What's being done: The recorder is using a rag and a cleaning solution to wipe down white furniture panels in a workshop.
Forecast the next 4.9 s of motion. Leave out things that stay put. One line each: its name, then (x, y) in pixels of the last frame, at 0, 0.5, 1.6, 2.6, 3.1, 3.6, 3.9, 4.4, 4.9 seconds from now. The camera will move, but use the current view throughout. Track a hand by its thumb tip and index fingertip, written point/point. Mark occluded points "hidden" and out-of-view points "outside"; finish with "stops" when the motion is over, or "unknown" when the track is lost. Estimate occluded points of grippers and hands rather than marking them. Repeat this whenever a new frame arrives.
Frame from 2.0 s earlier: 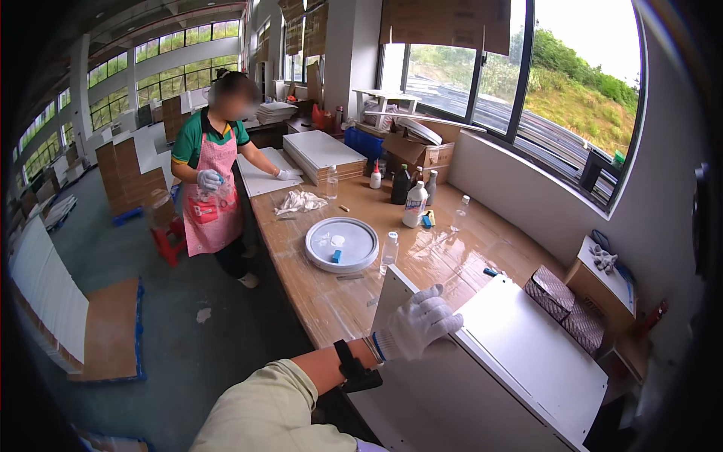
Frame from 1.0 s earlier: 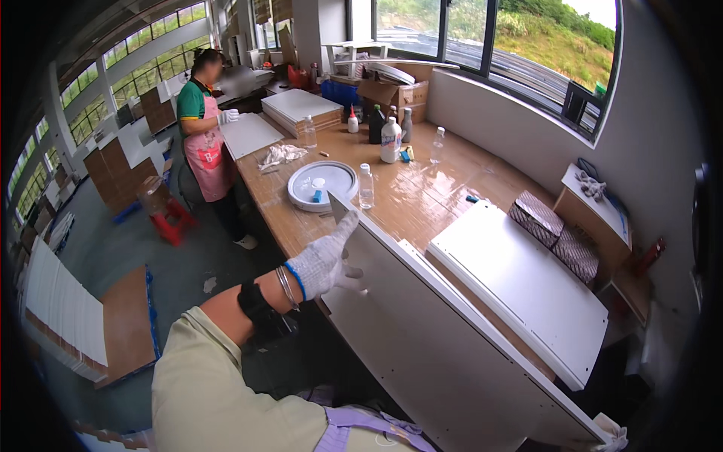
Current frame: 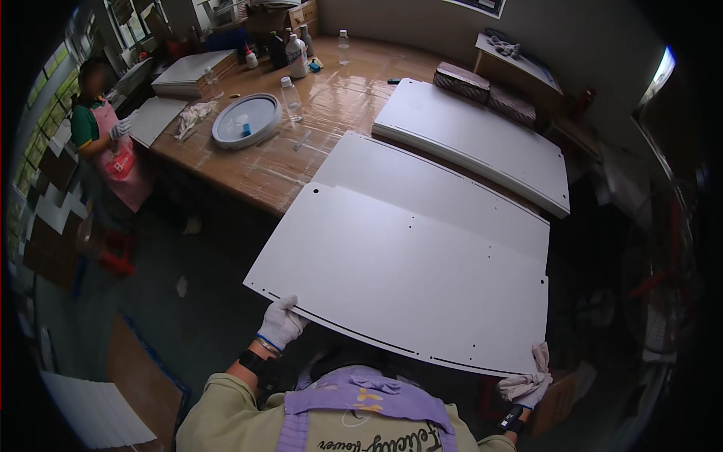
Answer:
white furniture panel with large holes: (409, 277) (407, 287) (397, 300) (399, 299) (423, 280) (430, 242) (442, 243) (444, 244) (453, 244)
off-white rag: (529, 375) (540, 387) (266, 212) (558, 248) (543, 331) (541, 237) (363, 244) (571, 267) (481, 273)
left hand: (295, 296)/(304, 290) (301, 330)/(310, 322) (316, 367)/(328, 358) (308, 363)/(319, 357) (293, 326)/(305, 316) (309, 271)/(316, 264) (308, 261)/(314, 256) (304, 266)/(308, 261) (306, 263)/(317, 260)
right hand: (553, 369)/(548, 357) (564, 371)/(557, 377) (278, 212)/(272, 202) (552, 252)/(558, 259) (544, 325)/(544, 322) (529, 256)/(540, 241) (370, 270)/(363, 246) (573, 257)/(578, 257) (466, 301)/(477, 281)

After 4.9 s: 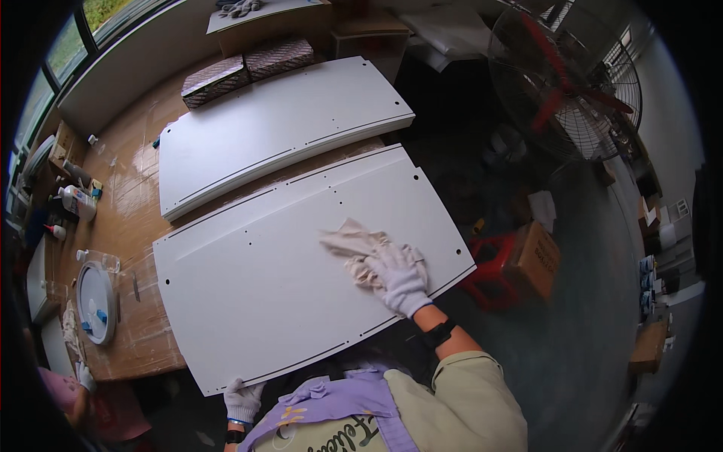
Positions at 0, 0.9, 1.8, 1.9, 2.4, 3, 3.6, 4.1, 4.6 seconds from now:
white furniture panel with large holes: (316, 271) (306, 284) (248, 297) stops
off-white rag: (371, 254) (277, 347) (208, 423) (217, 405) (241, 291) (306, 233) (274, 237) (280, 244) (280, 244)
metal scraper blade: (136, 288) (136, 288) (136, 288) (136, 288) (136, 288) (137, 283) (137, 281) (192, 350) (202, 363)
left hand: (237, 379)/(241, 365) (210, 380)/(219, 372) (192, 398)/(201, 387) (193, 403)/(200, 394) (204, 383)/(217, 374) (145, 289)/(141, 290) (147, 292)/(147, 294) (205, 369)/(204, 369) (224, 391)/(225, 379)
right hand: (379, 290)/(372, 266) (272, 359)/(256, 342) (219, 424)/(204, 413) (220, 411)/(207, 401) (243, 307)/(225, 289) (297, 240)/(288, 207) (264, 273)/(252, 258) (195, 345)/(201, 347) (187, 287)/(180, 283)

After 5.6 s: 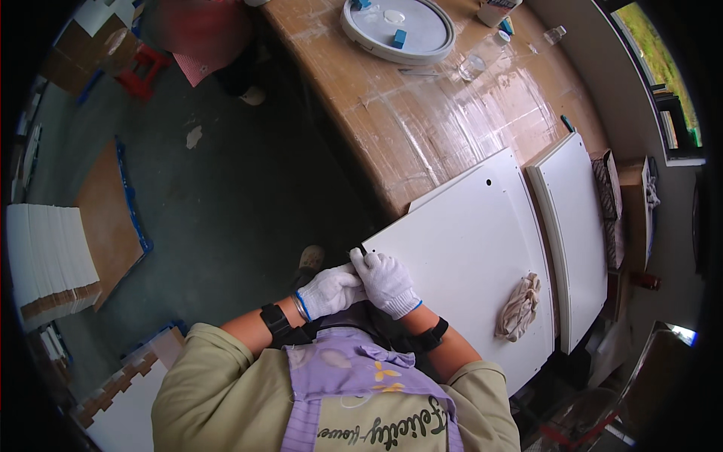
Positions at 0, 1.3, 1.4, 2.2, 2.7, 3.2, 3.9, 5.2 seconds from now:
white furniture panel with large holes: (469, 266) (469, 266) (469, 266) (469, 266) (469, 266) (489, 326) (486, 301) (487, 309)
off-white rag: (519, 307) (519, 307) (519, 307) (502, 256) (534, 310) (521, 390) (404, 271) (477, 408)
metal scraper blade: (361, 251) (461, 206) (453, 199) (406, 121) stops
left hand: (361, 280)/(377, 259) (355, 234)/(355, 242) (359, 236)/(359, 244) (385, 233)/(377, 240) (370, 205)/(368, 209) (360, 172)/(342, 182) (373, 212)/(371, 211) (383, 189)/(359, 195)
right hand: (375, 263)/(366, 242) (456, 215)/(448, 206) (448, 208)/(440, 199) (481, 248)/(510, 252) (517, 292)/(537, 292) (508, 392)/(522, 393) (378, 261)/(385, 238) (481, 402)/(482, 397)

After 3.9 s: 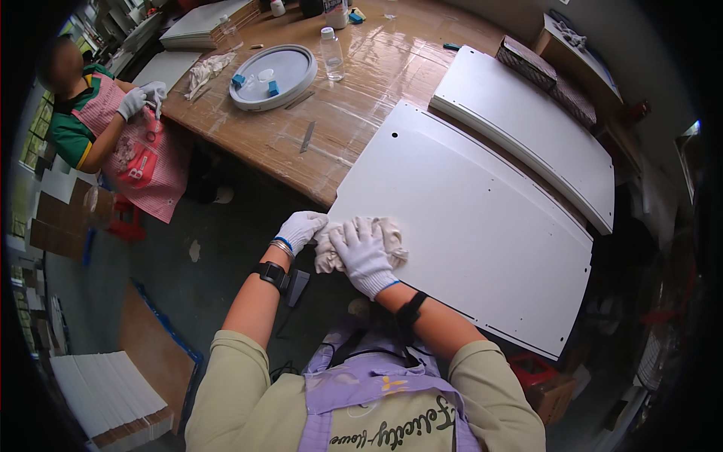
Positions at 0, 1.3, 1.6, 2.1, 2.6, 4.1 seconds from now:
white furniture panel with large holes: (469, 232) (479, 241) (486, 226) (527, 164) (529, 147) (541, 133)
off-white rag: (359, 244) (556, 345) (575, 339) (602, 269) (605, 254) (601, 242)
left hand: (324, 218)/(326, 220) (322, 196)/(313, 215) (321, 178)/(316, 200) (390, 107)/(379, 127) (410, 101)/(395, 112) (421, 99)/(418, 101)
right hand: (347, 253)/(341, 231) (558, 338)/(557, 332) (575, 326)/(572, 320) (605, 260)/(597, 268) (608, 243)/(600, 257) (605, 230)/(602, 241)

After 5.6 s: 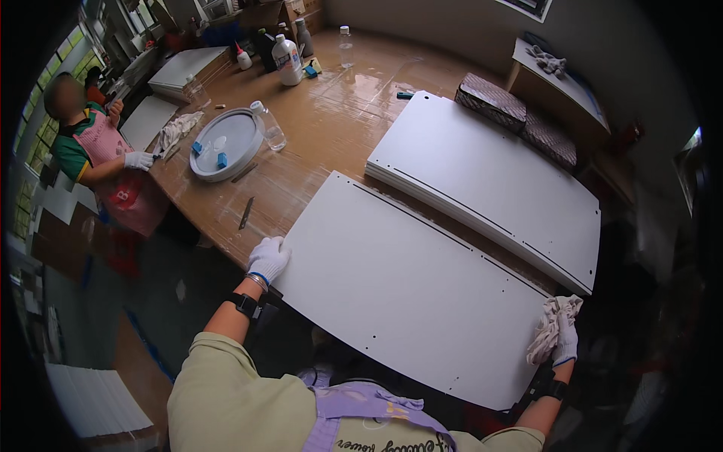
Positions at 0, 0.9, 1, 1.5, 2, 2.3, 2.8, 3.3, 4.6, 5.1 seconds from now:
off-white rag: (552, 324) (326, 299) (330, 301) (333, 309) stops
metal scraper blade: (246, 212) (259, 209) (261, 208) (323, 244) (441, 271) (526, 303) (561, 305) (557, 305) (561, 308) hidden
left hand: (290, 249)/(281, 242) (258, 219)/(251, 220) (254, 220)/(252, 219) (308, 255)/(304, 250) (310, 243)/(301, 221) (300, 251)/(286, 234) (293, 257)/(281, 240) (289, 249)/(280, 233) stops
right hand: (562, 313)/(561, 306) (328, 316)/(322, 288) (330, 319)/(328, 290) (315, 269)/(336, 256) (433, 281)/(431, 284) (521, 310)/(520, 315) (552, 314)/(558, 309) (547, 313)/(554, 307) (551, 314)/(559, 312) (533, 303)/(541, 296)

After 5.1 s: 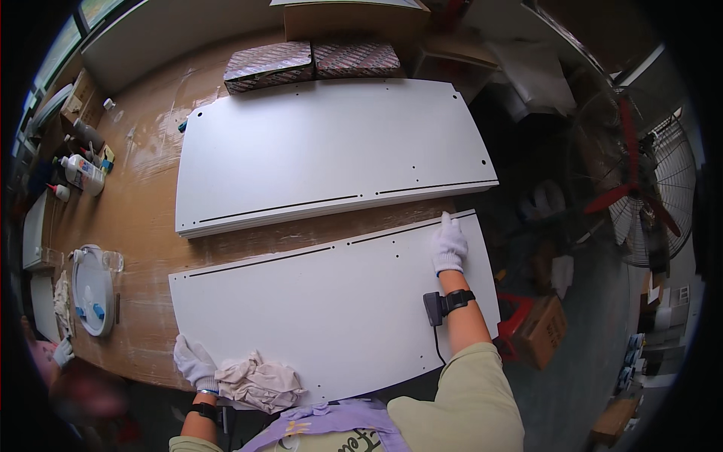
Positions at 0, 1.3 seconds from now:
left hand: (196, 344)/(178, 337) (250, 396)/(250, 374)
right hand: (441, 228)/(445, 214) (236, 271)/(239, 252)

